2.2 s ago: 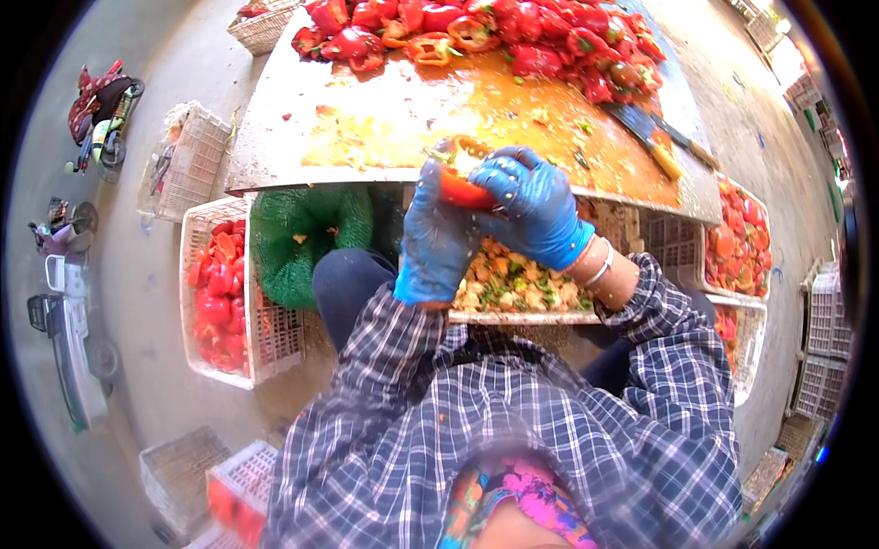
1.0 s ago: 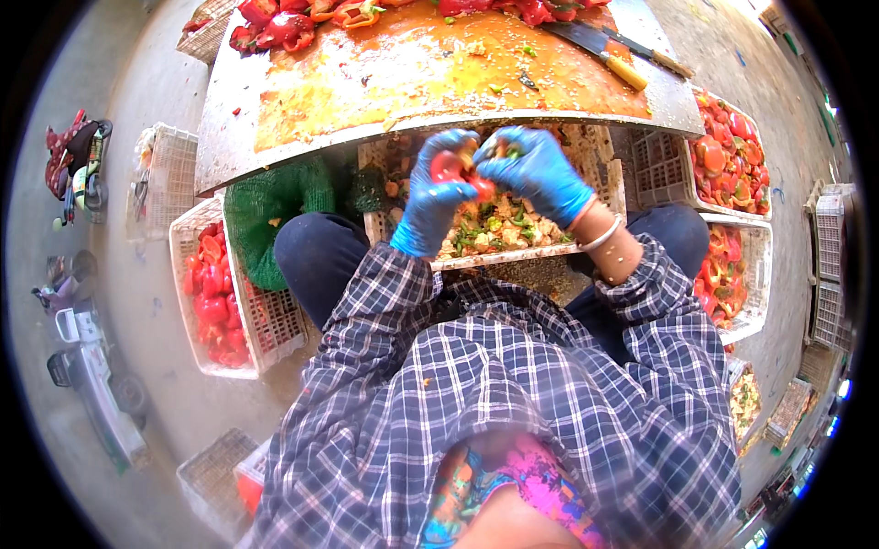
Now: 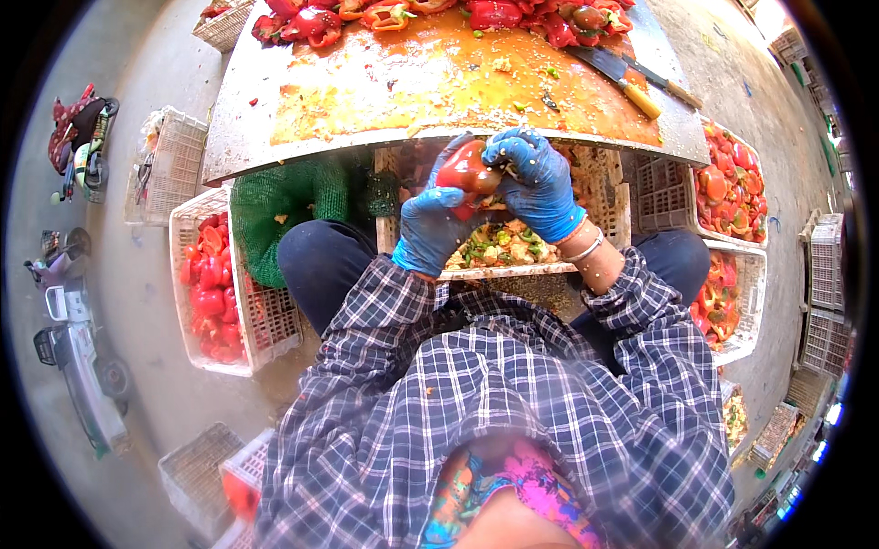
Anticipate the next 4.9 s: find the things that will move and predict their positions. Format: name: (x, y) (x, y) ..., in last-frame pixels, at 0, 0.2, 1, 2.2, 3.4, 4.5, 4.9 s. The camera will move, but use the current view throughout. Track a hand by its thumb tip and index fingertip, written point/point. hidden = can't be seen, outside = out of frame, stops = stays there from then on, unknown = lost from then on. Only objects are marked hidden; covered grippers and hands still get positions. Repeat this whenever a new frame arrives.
red bell pepper half: (468, 173) (466, 179) (477, 177) (187, 222) hidden hidden hidden
red and green bell pepper: hidden hidden hidden hidden (504, 93) (521, 145) (521, 154)
left hand: (458, 192)/(470, 142) (453, 176)/(456, 138) (490, 168)/(475, 146) (172, 208)/(182, 208) (510, 103)/(489, 62) (512, 143)/(502, 104) (517, 144)/(512, 111)
right hand: (496, 174)/(496, 156) (524, 160)/(515, 137) (494, 161)/(507, 146) (730, 304)/(728, 292) (543, 102)/(516, 52) (532, 121)/(506, 112) (522, 120)/(494, 126)

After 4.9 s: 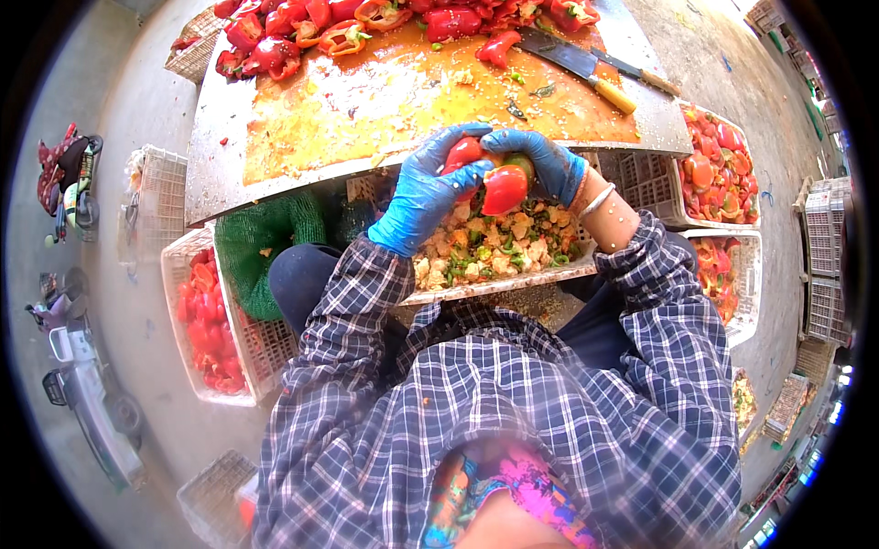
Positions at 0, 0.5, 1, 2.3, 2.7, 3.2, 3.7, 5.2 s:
red and green bell pepper: (489, 174) (473, 162) (419, 147) (460, 185) (422, 169) (442, 203) (440, 201) (468, 192)
left hand: (484, 165)/(477, 131) (457, 144)/(460, 133) (402, 130)/(420, 129) (444, 142)/(453, 128) (411, 131)/(424, 120) (455, 163)/(460, 161) (450, 167)/(461, 165) (486, 183)/(487, 154)
right hand: (487, 141)/(460, 148) (484, 161)/(463, 133) (536, 74)/(520, 75) (458, 166)/(455, 168) (524, 175)/(518, 154) (522, 99)/(525, 79) (536, 76)/(540, 72) (483, 206)/(487, 183)

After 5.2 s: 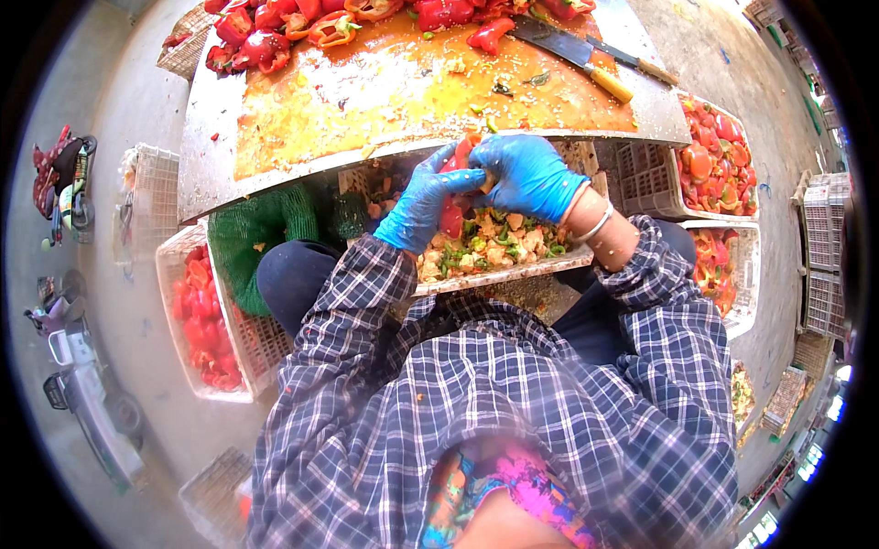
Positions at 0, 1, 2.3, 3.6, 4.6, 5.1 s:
red and green bell pepper: (460, 181) (435, 163) hidden hidden hidden hidden
narrow red pepper piece: (490, 36) (490, 36) (490, 36) (460, 109) (459, 169) (444, 158)
left hand: (479, 171)/(480, 142) (440, 175)/(443, 119) (479, 154)/(489, 168) (448, 118)/(461, 101) (460, 157)/(468, 129) (453, 158)/(453, 119)
right hand: (476, 195)/(480, 172) (498, 139)/(488, 112) (722, 186)/(713, 170) (455, 161)/(448, 131) (466, 136)/(458, 119) (460, 74)/(462, 40)

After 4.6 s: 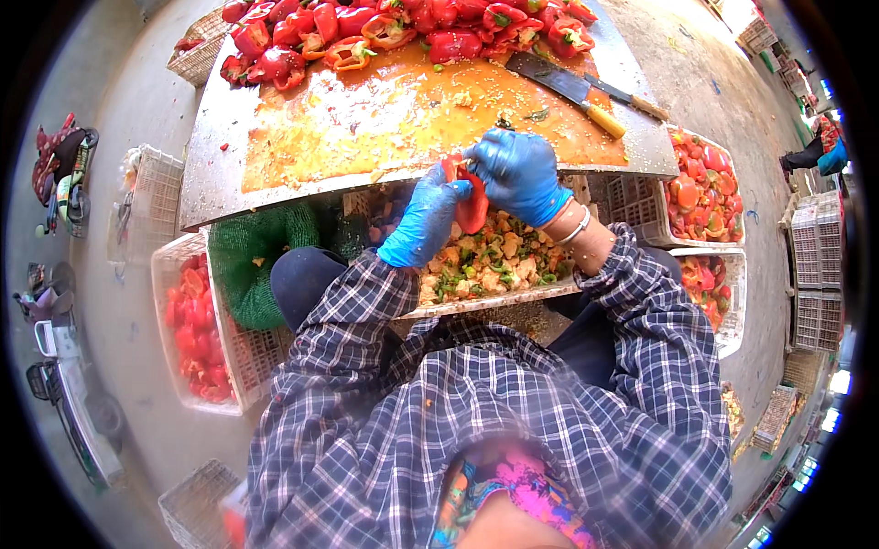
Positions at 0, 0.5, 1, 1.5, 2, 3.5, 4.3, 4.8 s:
narrow red pepper piece: (468, 195) (455, 184) (376, 175) (419, 186) (451, 228) (455, 237) hidden hidden
red pepper half with stem: (570, 37) (570, 37) (568, 32) (554, 34) (469, 173) (483, 171) hidden hidden
large red bell pepper half: (455, 45) (455, 45) (455, 45) (455, 45) (455, 45) (455, 45) (446, 51) (485, 114)
left hand: (467, 185)/(475, 159) (461, 185)/(461, 149) (344, 154)/(365, 151) (417, 165)/(421, 161) (469, 190)/(467, 151) (462, 165)/(475, 158) (150, 311)/(140, 315) (322, 167)/(313, 136)
right hand: (473, 165)/(467, 150) (467, 107)/(470, 74) (564, 45)/(569, 41) (552, 49)/(556, 34) (456, 219)/(456, 181) (488, 155)/(486, 142) (435, 51)/(455, 27) (493, 136)/(471, 105)

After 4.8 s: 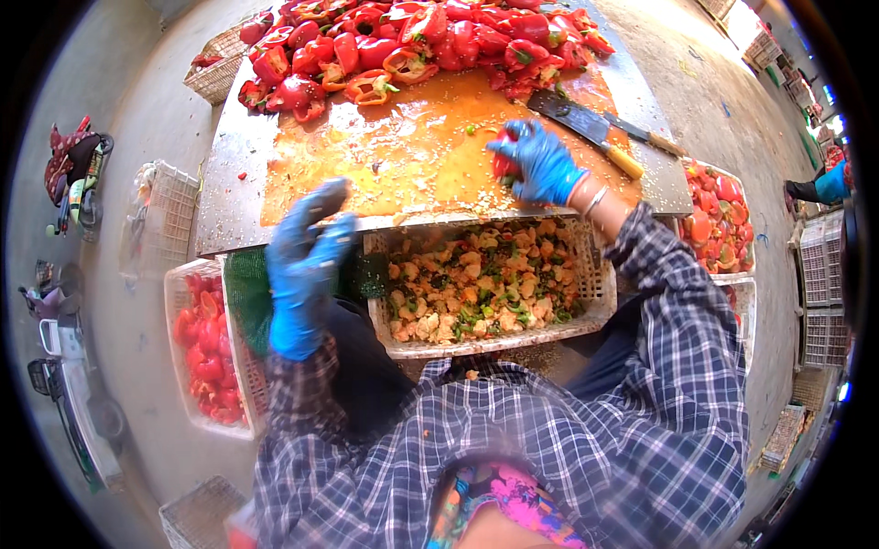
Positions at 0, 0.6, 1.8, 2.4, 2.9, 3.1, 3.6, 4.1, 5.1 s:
large red bell pepper half: (507, 155) (571, 158) (474, 274) (457, 245) (433, 241) (241, 246) hidden hidden hidden
red pepper half with pale core: (540, 75) (540, 75) (540, 75) (540, 75) (540, 75) (540, 75) (518, 85) (483, 130) (484, 253)
left hand: (347, 219)/(337, 185) (519, 190)/(519, 192) (478, 259)/(486, 226) (429, 222)/(432, 191) (421, 219)/(408, 190) (242, 227)/(200, 201) (235, 242)/(214, 218) (425, 175)/(420, 153) (473, 214)/(483, 218)
right hand: (514, 178)/(493, 145) (612, 151)/(565, 136) (483, 303)/(471, 285) (492, 266)/(487, 239) (507, 313)/(492, 308) (543, 218)/(533, 194) (523, 85)/(527, 74) (502, 123)/(497, 146) (490, 234)/(486, 227)

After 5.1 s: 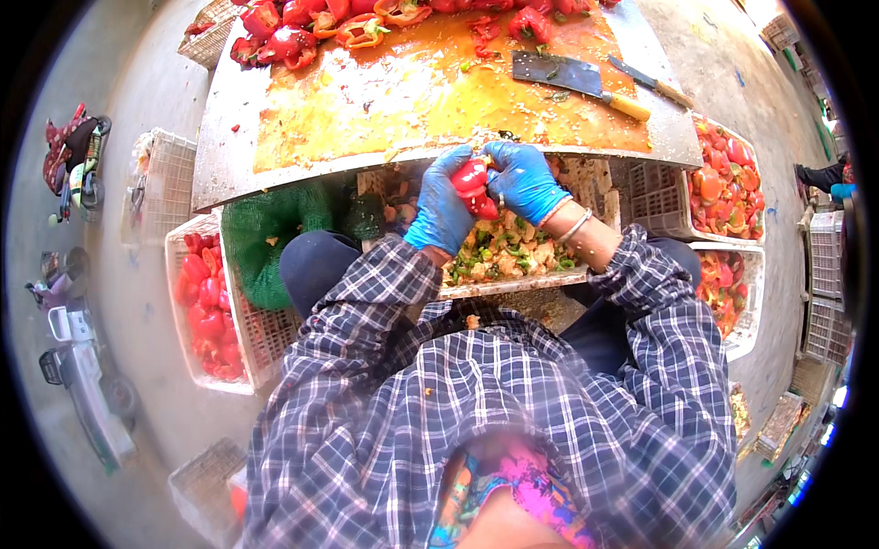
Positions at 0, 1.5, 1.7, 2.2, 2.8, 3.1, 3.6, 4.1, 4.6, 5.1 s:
red pepper with green stem: (530, 26) (526, 20) (480, 85) (480, 151) (456, 177) (446, 169) (397, 161) (156, 232) hidden hidden
left hand: (464, 149)/(475, 153) (205, 179)/(198, 163) (387, 83)/(391, 64) (468, 141)/(474, 113) (452, 139)/(466, 129) (443, 136)/(451, 133) (408, 132)/(404, 126) (164, 219)/(158, 209) (164, 299)/(166, 301) (162, 308)/(166, 305)
right hand: (484, 171)/(480, 164) (525, 29)/(525, 13) (497, 91)/(467, 60) (460, 191)/(461, 164) (455, 211)/(454, 163) (459, 176)/(470, 141) (509, 176)/(506, 194) (502, 127)/(502, 128) (478, 49)/(503, 34) (480, 32)/(480, 17)

